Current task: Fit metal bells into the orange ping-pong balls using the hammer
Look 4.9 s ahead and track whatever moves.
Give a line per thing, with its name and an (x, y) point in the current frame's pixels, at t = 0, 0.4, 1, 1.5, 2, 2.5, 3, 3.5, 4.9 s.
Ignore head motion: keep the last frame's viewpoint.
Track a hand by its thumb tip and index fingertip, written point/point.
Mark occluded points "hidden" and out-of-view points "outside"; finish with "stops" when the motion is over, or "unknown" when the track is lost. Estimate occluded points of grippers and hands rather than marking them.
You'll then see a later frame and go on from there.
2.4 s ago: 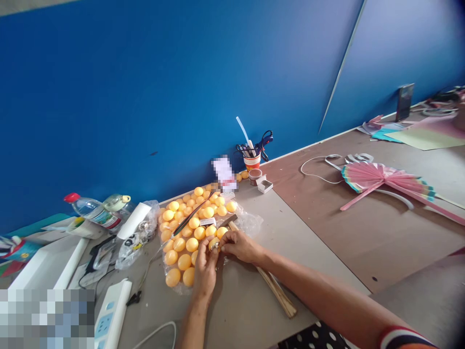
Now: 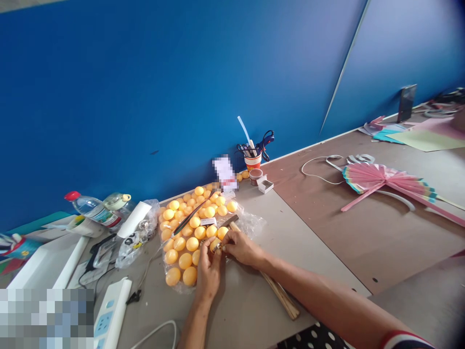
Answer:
wooden-handled hammer: (264, 272) (264, 272) (264, 272) (264, 272) (264, 272) (264, 272) (265, 263) (261, 269) (264, 266)
right hand: (227, 250)/(225, 249) (224, 249)/(226, 248) (222, 247)/(227, 246) (228, 227)/(232, 228) (237, 240)/(237, 230) (237, 238)/(236, 229) (237, 232)/(234, 224) (227, 240)/(227, 241) (226, 244)/(229, 242)

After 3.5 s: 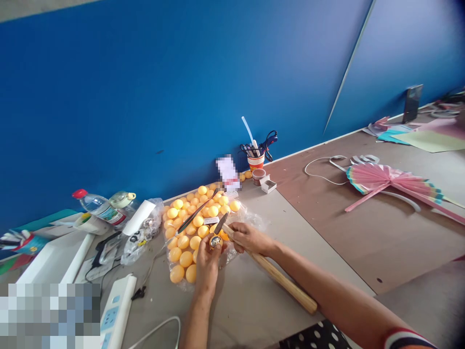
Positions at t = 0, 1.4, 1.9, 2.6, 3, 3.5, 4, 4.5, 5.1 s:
right hand: (231, 239)/(230, 239) (229, 242)/(233, 240) (231, 247)/(231, 242) (231, 243)/(231, 237) (230, 244)/(230, 239) (233, 249)/(234, 244) (235, 231)/(236, 232) (240, 235)/(235, 224) (230, 242)/(229, 244)

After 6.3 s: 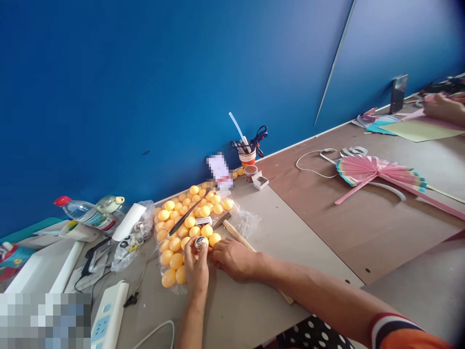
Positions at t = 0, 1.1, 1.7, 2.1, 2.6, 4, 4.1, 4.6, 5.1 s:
orange ping-pong ball with metal bells: (201, 243) (205, 243) (206, 243) (207, 243) (207, 243) (209, 243) stops
left hand: (204, 241)/(198, 237) (208, 244)/(204, 235) (208, 243)/(205, 232) (209, 242)/(208, 233) (209, 242)/(207, 234) (216, 246)/(210, 236) stops
right hand: (218, 265)/(218, 268) (218, 253)/(217, 255) (221, 252)/(216, 255) (220, 253)/(215, 255) (220, 253)/(215, 255) (216, 241)/(217, 240) (217, 242)/(218, 241) (220, 246)/(218, 244) (222, 246)/(221, 246)

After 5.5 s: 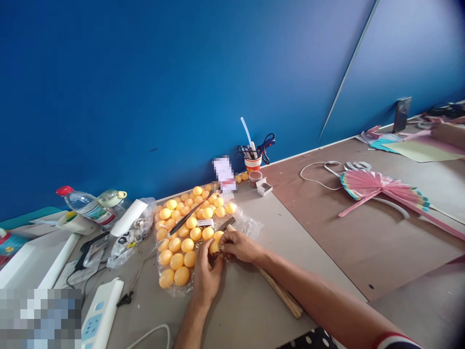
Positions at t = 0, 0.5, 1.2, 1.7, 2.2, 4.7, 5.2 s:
wooden-handled hammer: (263, 271) (263, 271) (263, 271) (263, 271) (263, 271) (234, 254) (236, 254)
left hand: (220, 252)/(214, 239) (221, 254)/(216, 241) (221, 254)/(217, 242) (209, 243)/(203, 232) unknown
right hand: (223, 251)/(223, 251) (226, 251)/(223, 251) (223, 253)/(224, 249) (230, 228)/(228, 228) (232, 236)/(231, 226) (226, 258)/(212, 254) (224, 258)/(211, 254)

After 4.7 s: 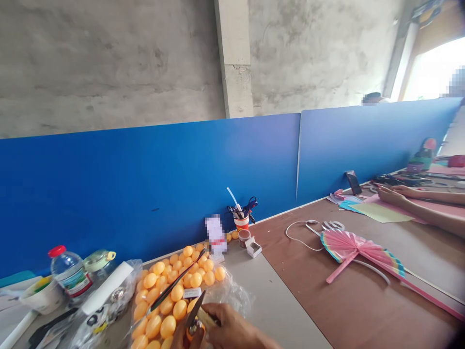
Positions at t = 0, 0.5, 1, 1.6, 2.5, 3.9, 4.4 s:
wooden-handled hammer: (222, 334) (223, 333) (245, 335) (256, 347) outside stops
right hand: (213, 341)/(198, 335) (211, 340)/(197, 333) (217, 315)/(205, 304) (228, 302)/(221, 294) (223, 313)/(216, 317) (219, 343)/(216, 347) (217, 324)/(212, 324)

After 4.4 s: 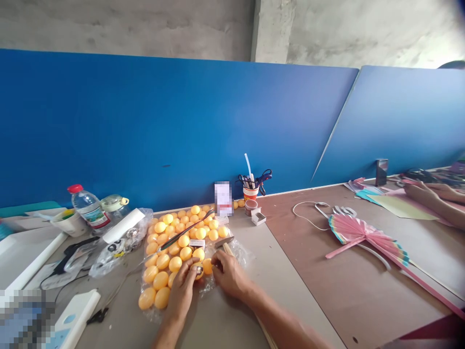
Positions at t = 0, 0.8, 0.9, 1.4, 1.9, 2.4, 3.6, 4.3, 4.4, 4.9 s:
left hand: (197, 264)/(199, 260) (208, 271)/(204, 259) (208, 272)/(205, 259) (206, 276)/(206, 261) (205, 275)/(204, 261) (207, 278)/(206, 264) (202, 267)/(198, 258) stops

